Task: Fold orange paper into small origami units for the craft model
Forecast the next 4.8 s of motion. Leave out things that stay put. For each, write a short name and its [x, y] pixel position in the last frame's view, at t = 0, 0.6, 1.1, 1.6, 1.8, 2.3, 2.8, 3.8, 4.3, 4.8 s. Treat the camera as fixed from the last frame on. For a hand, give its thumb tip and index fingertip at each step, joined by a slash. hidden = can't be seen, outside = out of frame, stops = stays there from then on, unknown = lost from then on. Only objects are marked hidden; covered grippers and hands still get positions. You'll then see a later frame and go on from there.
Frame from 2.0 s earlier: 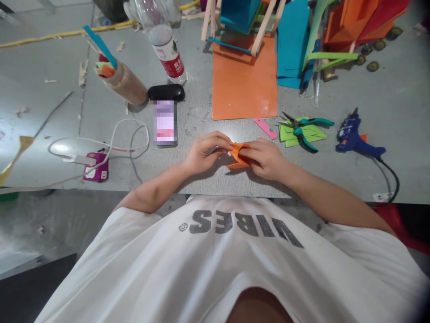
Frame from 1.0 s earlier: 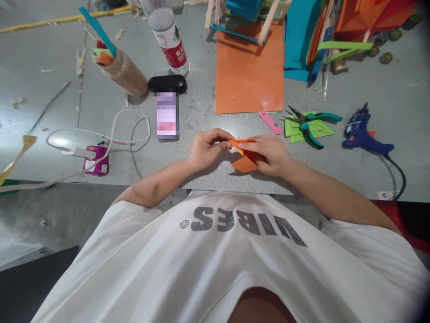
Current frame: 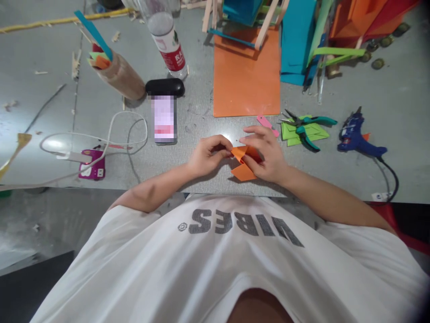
small folded orange paper unit: [244, 162] [245, 156] [246, 154] [247, 155] [248, 154] [248, 154] [244, 155] [242, 158] [242, 161] [242, 155]
left hand: [227, 152]/[230, 153] [226, 148]/[228, 148] [161, 107]/[160, 106] [163, 109]/[163, 108] [165, 112]/[163, 112] [170, 102]/[163, 102] [230, 149]/[234, 148] [231, 146]/[228, 143] [232, 149]/[232, 149] [229, 143]/[227, 147]
right hand: [244, 155]/[238, 144] [246, 149]/[248, 140] [249, 148]/[250, 138] [249, 148]/[249, 140] [250, 148]/[250, 139] [250, 148]/[251, 137] [247, 154]/[249, 146] [246, 154]/[234, 150] [244, 155]/[233, 152] [252, 165]/[240, 154]

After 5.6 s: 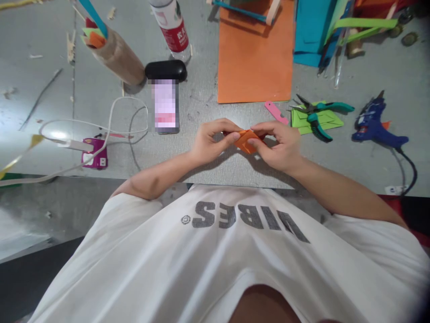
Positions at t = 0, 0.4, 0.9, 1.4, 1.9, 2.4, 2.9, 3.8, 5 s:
small folded orange paper unit: [246, 141] [240, 132] [240, 131] [242, 131] [242, 132] [238, 127] [237, 126] [234, 142] [251, 121]
folded green paper unit: [310, 119] [310, 119] [310, 119] [310, 119] [310, 119] [298, 119] [302, 113] [249, 127] [243, 132]
left hand: [242, 136]/[241, 139] [228, 116]/[227, 125] [236, 120]/[226, 131] [230, 128]/[218, 139] [235, 133]/[227, 138] [234, 128]/[225, 133] [235, 127]/[226, 128] [235, 121]/[236, 136] [234, 128]/[228, 136]
right hand: [248, 140]/[247, 132] [245, 136]/[247, 135] [246, 133]/[250, 127] [249, 129]/[255, 128] [258, 125]/[263, 115] [292, 134]/[297, 116] [298, 120]/[314, 122] [243, 141]/[239, 149] [271, 108]/[268, 112]

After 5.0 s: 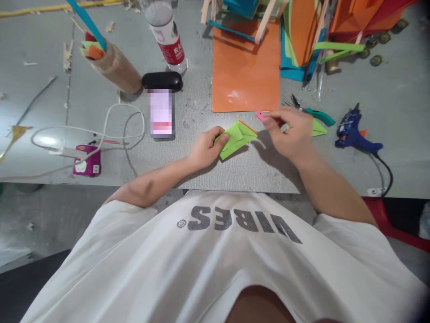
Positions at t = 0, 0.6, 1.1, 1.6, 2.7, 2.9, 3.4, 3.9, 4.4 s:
small folded orange paper unit: [243, 128] [291, 142] [295, 146] hidden hidden hidden hidden hidden hidden
folded green paper unit: [236, 139] [291, 132] [302, 137] [308, 135] [302, 130] stops
teal-handled pliers: [306, 112] [314, 115] [345, 110] [327, 120] [307, 132] stops
left hand: [228, 135]/[222, 143] [282, 124]/[271, 135] [298, 124]/[295, 128] [296, 117]/[301, 117] [236, 104]/[243, 99] [235, 111]/[241, 100] [235, 105]/[237, 108] [235, 105]/[238, 107] [235, 104]/[238, 104]
right hand: [261, 117]/[259, 120] [299, 115]/[304, 105] [321, 100]/[327, 94] [297, 116]/[309, 117] [269, 106]/[270, 104] [267, 109]/[264, 107] [272, 107]/[272, 96] [275, 100]/[274, 95] [276, 92]/[274, 94]

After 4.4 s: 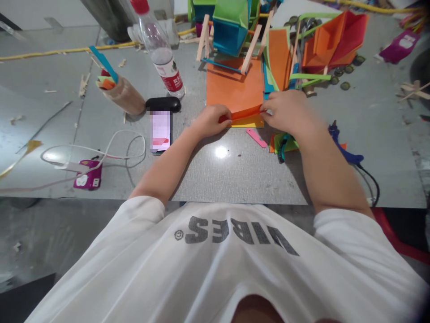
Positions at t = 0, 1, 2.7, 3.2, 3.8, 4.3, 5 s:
orange paper sheet: hidden [237, 120] [227, 160] [223, 166] [228, 147] [219, 157] [224, 146]
left hand: [227, 123]/[230, 122] [226, 120]/[227, 121] [213, 163]/[209, 131] [210, 155]/[205, 125] [207, 147]/[202, 128] [204, 134]/[207, 148] [211, 147]/[209, 143]
right hand: [262, 113]/[261, 114] [248, 120]/[240, 121] [225, 203]/[230, 207] [247, 171]/[240, 176] [253, 173]/[245, 172] [237, 170]/[235, 176] [232, 142]/[247, 115]

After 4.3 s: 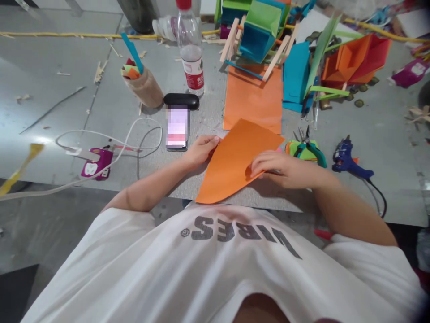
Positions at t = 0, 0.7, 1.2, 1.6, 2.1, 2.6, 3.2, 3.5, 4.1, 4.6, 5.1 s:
orange paper sheet: [236, 160] [241, 149] [241, 149] [243, 155] [228, 156] [231, 164] [242, 164] [241, 166] [241, 163] [239, 161] [237, 161]
left hand: [226, 135]/[223, 149] [230, 149]/[226, 144] [231, 152]/[211, 122] [229, 157]/[236, 145] [224, 163]/[227, 145] [228, 160]/[224, 154] [233, 165]/[235, 153] [239, 184]/[244, 171] [239, 181]/[232, 167] [237, 181]/[245, 158] [237, 185]/[243, 162]
right hand: [256, 174]/[252, 180] [250, 146]/[269, 121] [252, 140]/[274, 112] [238, 134]/[245, 107] [230, 196]/[220, 173] [245, 175]/[235, 163] [248, 170]/[240, 150] [242, 166]/[238, 149] [250, 168]/[241, 147] [245, 168]/[240, 142] [246, 175]/[237, 150]

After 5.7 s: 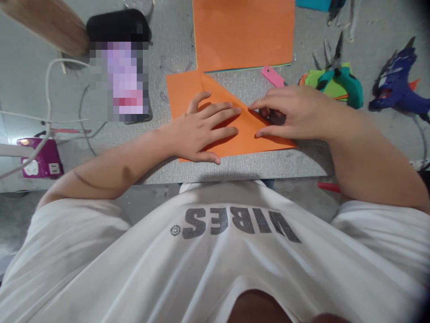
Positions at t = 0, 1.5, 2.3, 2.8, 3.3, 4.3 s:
orange paper sheet: [227, 123] [225, 118] [225, 119] [225, 119] [225, 117] [219, 117]
left hand: [238, 153]/[232, 133] [227, 155]/[232, 129] stops
right hand: [253, 135]/[246, 116] [262, 134]/[262, 119] [279, 131]/[283, 112] [278, 128]/[286, 110] [284, 127]/[287, 105] [253, 134]/[250, 105]

